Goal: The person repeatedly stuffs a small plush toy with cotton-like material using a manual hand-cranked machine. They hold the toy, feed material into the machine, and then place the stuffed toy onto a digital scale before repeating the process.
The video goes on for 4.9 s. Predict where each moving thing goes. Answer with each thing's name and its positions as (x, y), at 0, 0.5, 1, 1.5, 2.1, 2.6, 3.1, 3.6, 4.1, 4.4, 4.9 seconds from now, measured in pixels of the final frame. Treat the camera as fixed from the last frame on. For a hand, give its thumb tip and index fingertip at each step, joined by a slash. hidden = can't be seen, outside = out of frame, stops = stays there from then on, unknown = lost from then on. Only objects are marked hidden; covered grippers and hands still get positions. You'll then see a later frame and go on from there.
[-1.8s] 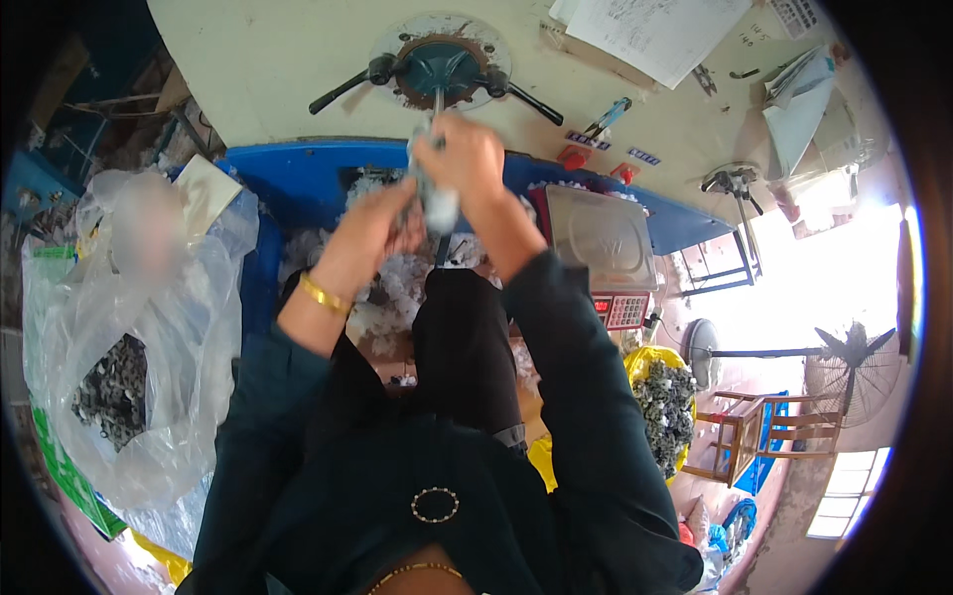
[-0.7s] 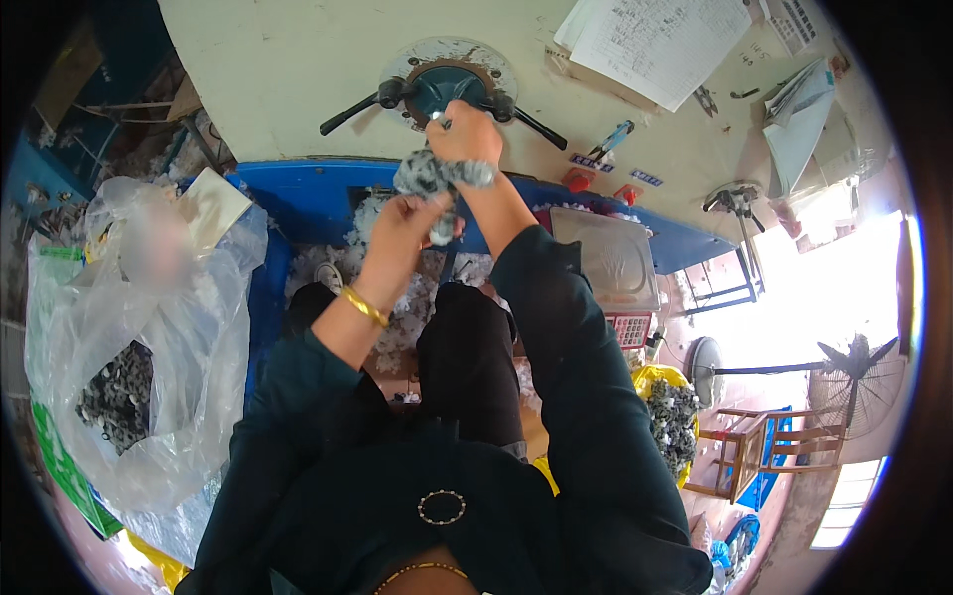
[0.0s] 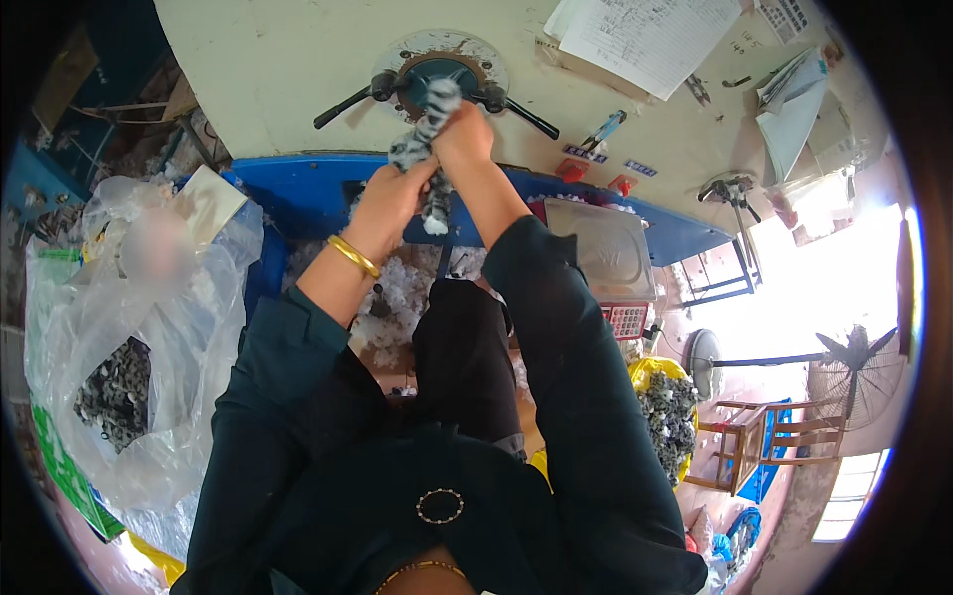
grey spotted plush doll: (424, 156) (415, 206) (419, 210) (423, 237) (459, 238) (438, 230) (421, 238) (414, 225) (448, 225) (417, 239) (419, 235)
left hand: (432, 162)/(427, 190) (424, 191)/(427, 216) (437, 243)/(434, 241) (389, 189)/(404, 200) (438, 210)/(434, 213) (431, 198)/(417, 198) (417, 220)/(401, 203) (396, 227)/(387, 200) (433, 206)/(431, 203) (405, 219)/(403, 226) (413, 207)/(406, 223)
right hand: (424, 121)/(434, 123) (424, 153)/(437, 149) (425, 170)/(439, 169) (429, 185)/(450, 194) (497, 199)/(487, 202) (438, 209)/(447, 165) (418, 240)/(450, 167) (403, 247)/(457, 161) (438, 219)/(477, 161) (410, 235)/(469, 169) (422, 209)/(465, 169)

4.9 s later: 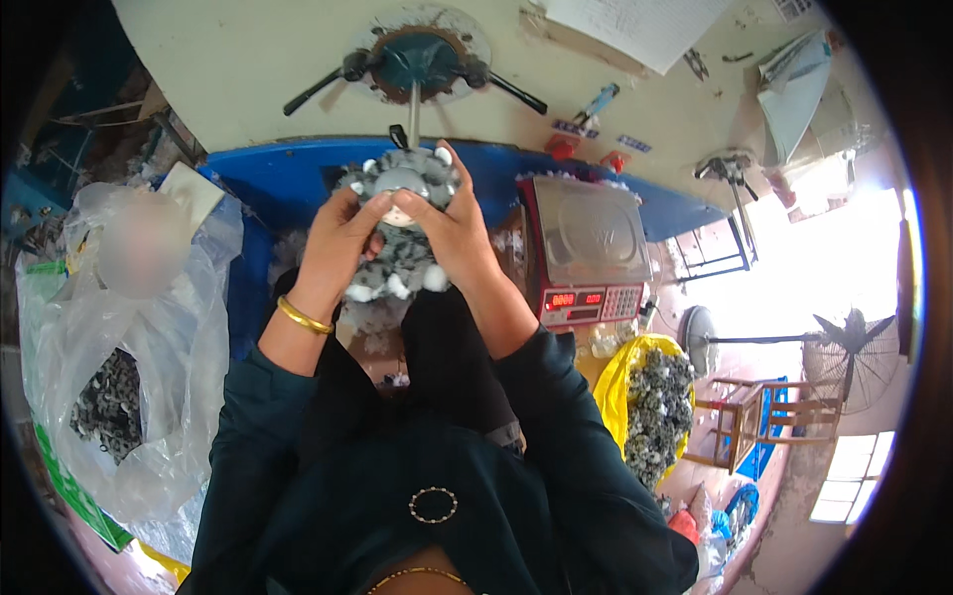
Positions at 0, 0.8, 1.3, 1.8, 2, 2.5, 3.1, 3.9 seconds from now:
grey spotted plush doll: (399, 220) (594, 232) (594, 224) (409, 194) (425, 222) (429, 196) hidden hidden
left hand: (387, 194)/(382, 210) (363, 311)/(367, 301) (376, 314)/(379, 305) (415, 227)/(390, 165) (436, 245)/(410, 171) (437, 235)/(408, 163) (113, 378)/(101, 385) (206, 344)/(205, 330)
right hand: (397, 196)/(443, 148) (585, 271)/(628, 254) (571, 228)/(600, 215) (399, 236)/(403, 183) (403, 237)/(402, 193) (413, 237)/(409, 204) (663, 339)/(678, 334) (248, 345)/(222, 306)

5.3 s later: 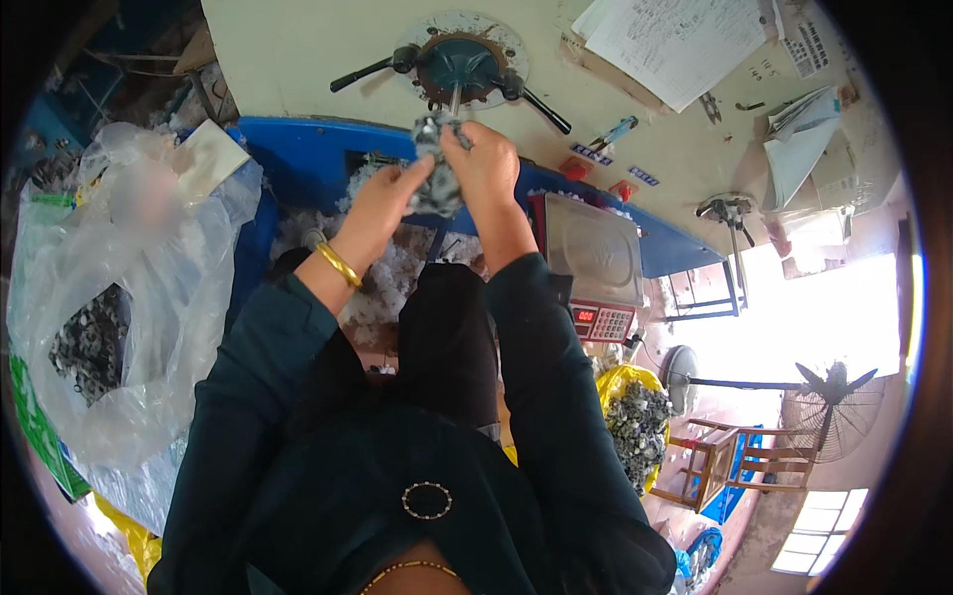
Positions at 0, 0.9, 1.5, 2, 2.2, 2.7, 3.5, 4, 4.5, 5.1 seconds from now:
grey spotted plush doll: (436, 164) (435, 194) (425, 179) (434, 160) (423, 182) (420, 175) (427, 170) (424, 196) (424, 200) (447, 216)
left hand: (424, 161)/(426, 183) (430, 207)/(427, 232) (444, 223)/(408, 195) (427, 143)/(430, 165) (439, 171)/(444, 175) (450, 195)/(428, 209) (436, 163)/(420, 191) (437, 220)/(422, 241) (395, 226)/(395, 215) (417, 189)/(425, 193)
right hand: (439, 140)/(458, 151) (435, 154)/(454, 157) (439, 133)/(455, 136) (445, 103)/(457, 117) (434, 118)/(445, 123) (436, 117)/(449, 122) (437, 114)/(450, 119) (433, 142)/(448, 154) (437, 152)/(465, 166) (462, 169)/(472, 177)

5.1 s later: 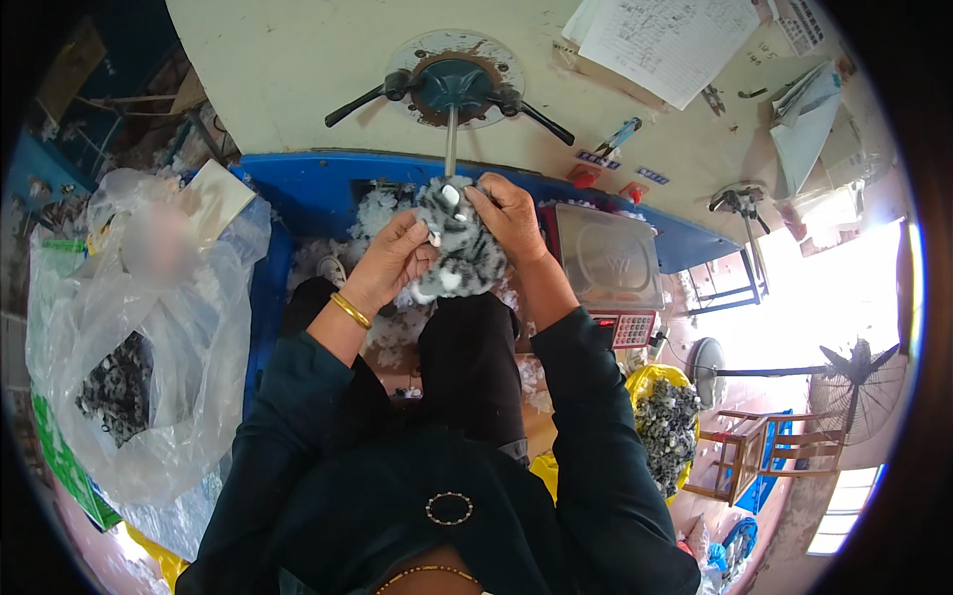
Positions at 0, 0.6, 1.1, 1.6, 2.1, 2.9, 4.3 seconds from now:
grey spotted plush doll: (454, 242) (447, 235) (443, 236) (453, 231) (434, 233) (604, 256) (445, 170)
left hand: (421, 219)/(430, 221) (435, 216)/(422, 200) (432, 226)/(420, 206) (446, 226)/(433, 202) (422, 213)/(419, 201) (373, 291)/(383, 284) (425, 190)/(430, 193)
right hand: (464, 194)/(476, 200) (462, 178)/(446, 176) (435, 221)/(467, 166) (440, 247)/(474, 162) (416, 245)/(478, 158) (584, 262)/(638, 237) (437, 181)/(435, 176)

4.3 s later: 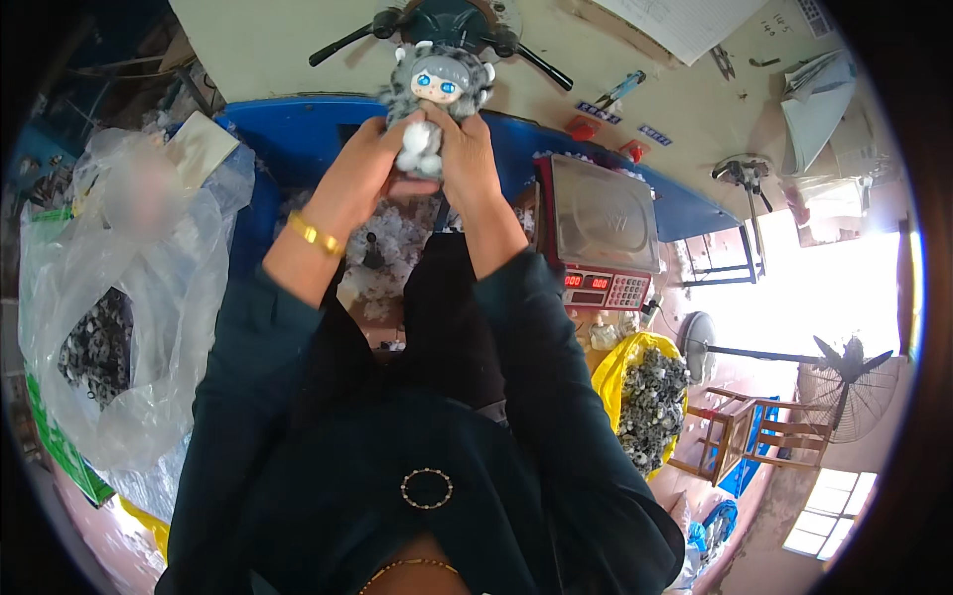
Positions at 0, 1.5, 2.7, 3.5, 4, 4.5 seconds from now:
grey spotted plush doll: hidden (119, 395) (369, 263) (430, 103) (425, 158) (411, 157)
left hand: (408, 126)/(416, 132) (129, 378)/(128, 380) (385, 231)/(386, 188) (437, 128)/(435, 146) (428, 182)/(425, 201) (408, 152)/(420, 169)
right hand: (422, 118)/(421, 114) (631, 308)/(645, 295) (364, 285)/(382, 257) (429, 72)/(444, 73) (421, 129)/(440, 131) (398, 115)/(415, 109)

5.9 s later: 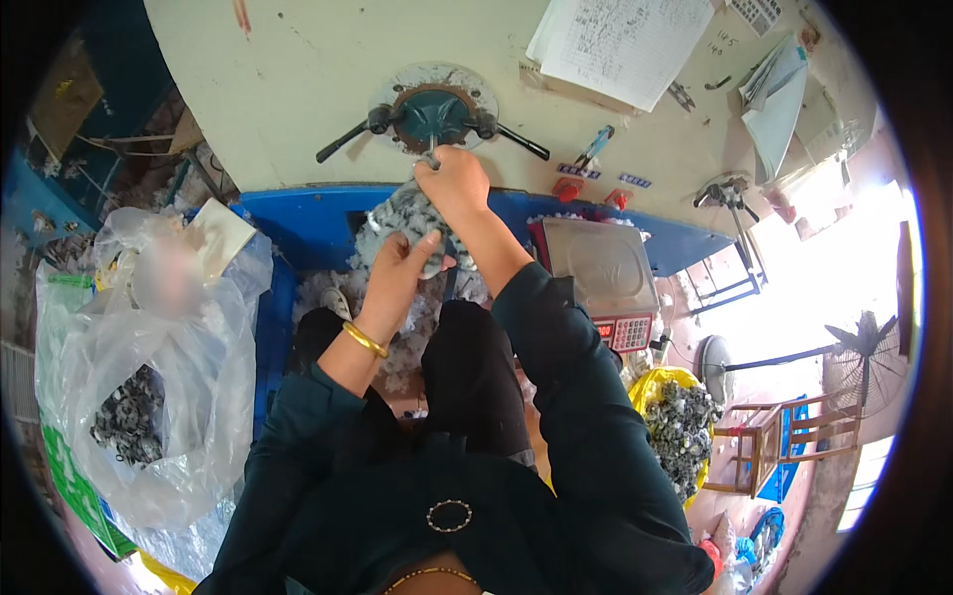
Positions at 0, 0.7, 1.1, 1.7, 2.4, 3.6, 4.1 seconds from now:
grey spotted plush doll: (412, 220) (425, 217) (417, 227) (418, 260) (462, 256) (447, 252) (446, 236)
left hand: (429, 230)/(428, 245) (422, 193)/(421, 223) (421, 217)/(423, 242) (395, 277)/(403, 267) (437, 240)/(435, 229) (444, 275)/(418, 224) (454, 260)/(430, 220)
right hand: (419, 165)/(436, 171) (413, 168)/(430, 166) (410, 179)/(431, 179) (425, 224)/(447, 225) (491, 231)/(455, 214) (483, 253)/(492, 199) (454, 259)/(457, 198)

